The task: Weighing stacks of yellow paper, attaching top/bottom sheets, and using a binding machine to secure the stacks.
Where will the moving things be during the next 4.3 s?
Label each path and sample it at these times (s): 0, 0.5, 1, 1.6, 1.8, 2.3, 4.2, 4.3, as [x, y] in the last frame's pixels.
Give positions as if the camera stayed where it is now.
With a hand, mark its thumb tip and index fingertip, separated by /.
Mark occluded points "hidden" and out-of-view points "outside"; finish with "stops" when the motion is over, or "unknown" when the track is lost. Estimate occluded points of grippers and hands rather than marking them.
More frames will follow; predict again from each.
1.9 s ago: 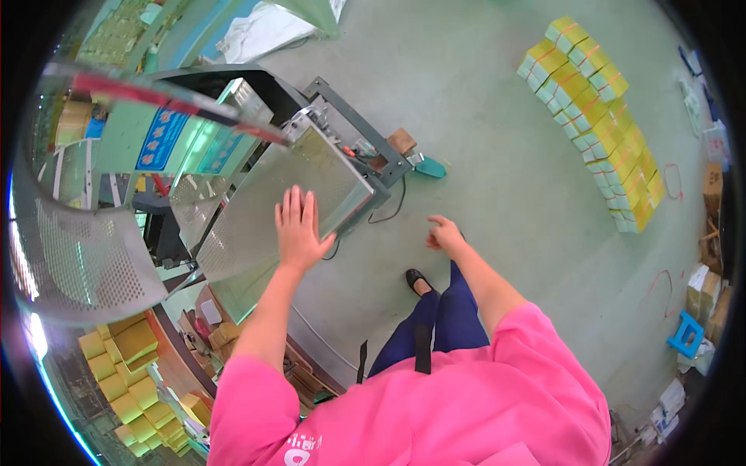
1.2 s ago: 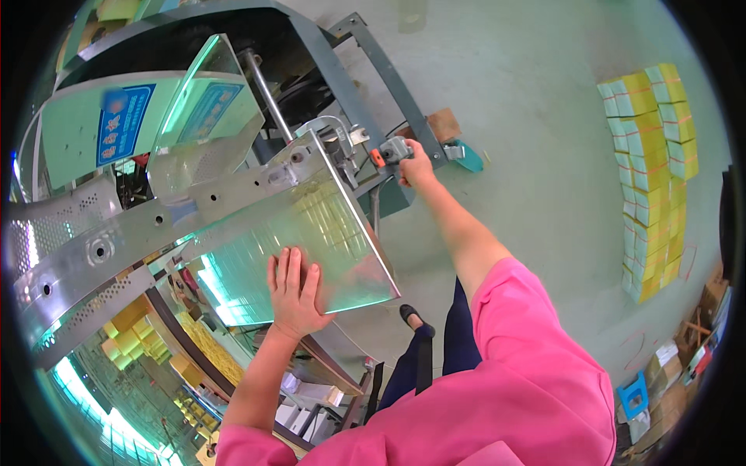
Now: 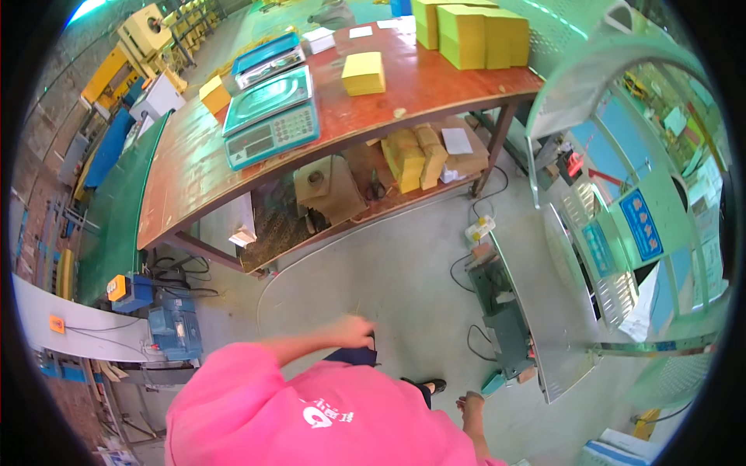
white paper sheet: [457, 141] [457, 141] [457, 141] [457, 141] [457, 141] hidden [385, 127] [385, 126]
left hand: [373, 343]/[377, 328] [311, 250]/[311, 242] [308, 223]/[307, 222] [380, 124]/[387, 116] [395, 123]/[400, 105] [397, 133]/[397, 113] [390, 108]/[392, 108] [391, 107]/[392, 108]
right hand: [467, 391]/[463, 391] [403, 150]/[406, 145] [363, 80]/[371, 78] [458, 141]/[457, 139] [461, 173]/[467, 175] [465, 161]/[473, 165] stops

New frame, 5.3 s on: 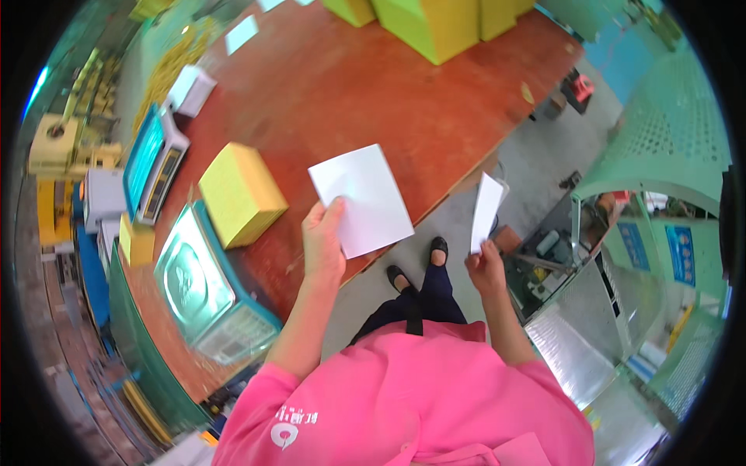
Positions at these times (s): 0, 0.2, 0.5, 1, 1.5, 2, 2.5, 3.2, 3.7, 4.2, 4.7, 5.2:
tall yellow paper stack: [429, 26] [429, 26] [429, 26] [429, 26] [429, 26] [429, 26] [417, 8] [424, 169] [414, 210] [569, 351] [572, 335] [565, 330]
white paper sheet: [361, 200] [357, 201] [357, 210] outside outside outside outside [374, 162] [333, 130] [543, 277] hidden hidden
white paper sheet: [486, 212] [470, 225] [430, 203] [481, 110] [443, 77] [439, 84] [529, 84] [519, 215] [503, 284] [596, 385] [603, 386] [579, 371]
left hand: [338, 200]/[345, 194] [320, 211]/[332, 207] [317, 227]/[319, 236] outside outside outside outside [432, 90]/[443, 57] [371, 150]/[374, 93] [579, 351]/[595, 319] [583, 311]/[583, 291] [578, 318]/[576, 308]
right hand: [484, 242]/[483, 247] [468, 254]/[466, 259] [449, 240]/[446, 245] [503, 155]/[498, 155] [473, 106]/[468, 105] [472, 113]/[466, 110] [502, 54]/[499, 56] [501, 203]/[489, 210] [489, 271]/[476, 272] [593, 391]/[597, 381] [599, 377]/[594, 380] [581, 375]/[580, 366]

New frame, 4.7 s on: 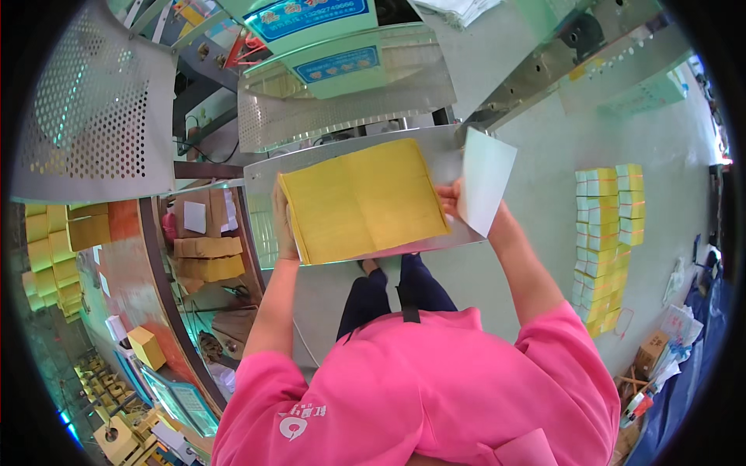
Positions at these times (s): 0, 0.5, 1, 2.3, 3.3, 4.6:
tall yellow paper stack: [364, 200] [358, 204] [361, 202] [361, 205] [382, 169] [404, 155]
white paper sheet: [485, 181] [436, 206] hidden hidden [456, 134] hidden
left hand: [286, 198]/[287, 181] [278, 213]/[295, 198] [281, 216]/[298, 202] [277, 209]/[301, 203] [322, 218]/[320, 198] [340, 207]/[330, 183]
right hand: [461, 183]/[455, 193] [441, 207]/[431, 201] [444, 199]/[434, 186] [435, 189]/[426, 179] [468, 154]/[459, 158] [517, 161]/[508, 143]

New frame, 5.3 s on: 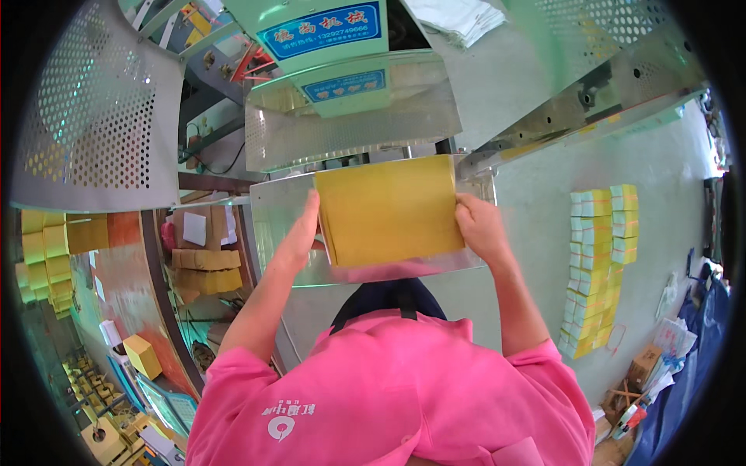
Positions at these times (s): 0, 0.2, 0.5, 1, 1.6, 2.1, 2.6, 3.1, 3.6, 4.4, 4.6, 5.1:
tall yellow paper stack: [388, 211] [388, 210] [385, 207] [387, 213] [390, 213] [388, 212] [383, 207] [378, 159] [380, 151] [389, 149] [391, 148] [387, 153]
left hand: [310, 193]/[337, 205] [306, 199]/[332, 211] [303, 202]/[323, 201] [312, 214]/[331, 205] [306, 190]/[319, 173] [303, 191]/[315, 175] [318, 217]/[328, 202] [312, 164]/[324, 147] [326, 165]/[328, 142] [337, 156]/[344, 143] [341, 155]/[351, 144] [334, 163]/[345, 153]
right hand: [466, 205]/[458, 196] [467, 207]/[459, 201] [464, 204]/[457, 198] [460, 198]/[449, 180] unknown

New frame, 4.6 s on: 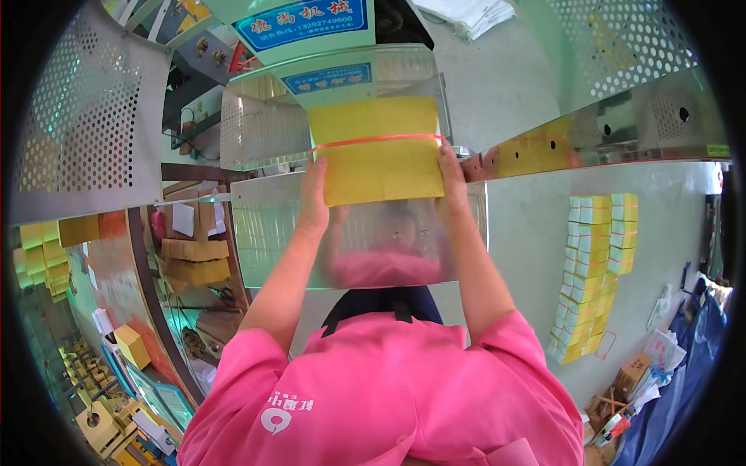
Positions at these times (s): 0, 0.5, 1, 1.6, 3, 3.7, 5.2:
tall yellow paper stack: [377, 151] [376, 155] [362, 230] [371, 235] [557, 369] [610, 328] [622, 284]
left hand: [321, 158]/[334, 145] [314, 166]/[329, 154] [287, 244]/[294, 237] [302, 235]/[301, 230] [565, 330]/[556, 331] [603, 301]/[600, 310] [507, 349]/[490, 345]
right hand: [446, 146]/[426, 136] [436, 153]/[434, 141] [438, 221]/[435, 214] [435, 216]/[434, 209] [556, 370]/[552, 357] [607, 332]/[599, 327] [569, 322]/[567, 321]

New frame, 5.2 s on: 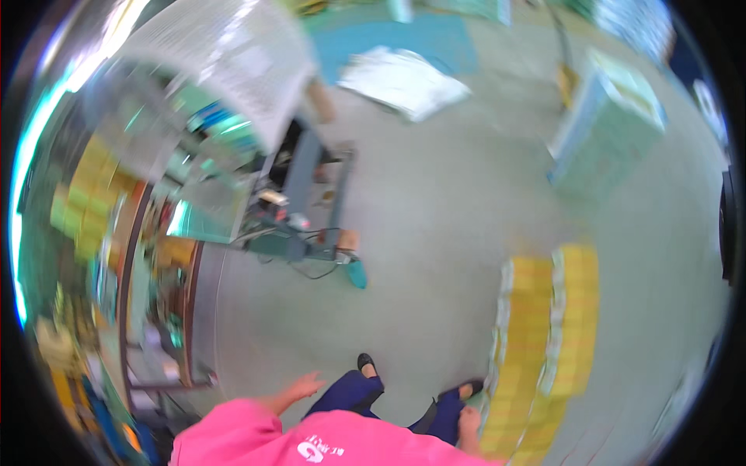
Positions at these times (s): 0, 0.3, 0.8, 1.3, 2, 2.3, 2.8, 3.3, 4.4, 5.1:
white paper sheet: [182, 212] [182, 212] [182, 212] [182, 212] [182, 212] [184, 211] [186, 211] [186, 211] [176, 222] [177, 237]
left hand: [325, 383]/[318, 375] [274, 332]/[281, 330] [222, 375]/[229, 378] [192, 347]/[199, 350] [154, 268]/[159, 269] [157, 265]/[161, 265] [168, 243]/[173, 243] [171, 243]/[177, 245] [180, 229]/[183, 234] [181, 247]/[184, 251]
right hand: [463, 411]/[463, 410] [424, 366]/[426, 364] [280, 289]/[287, 292] [201, 284]/[207, 285] [192, 216]/[200, 212] [200, 210]/[204, 208] stops

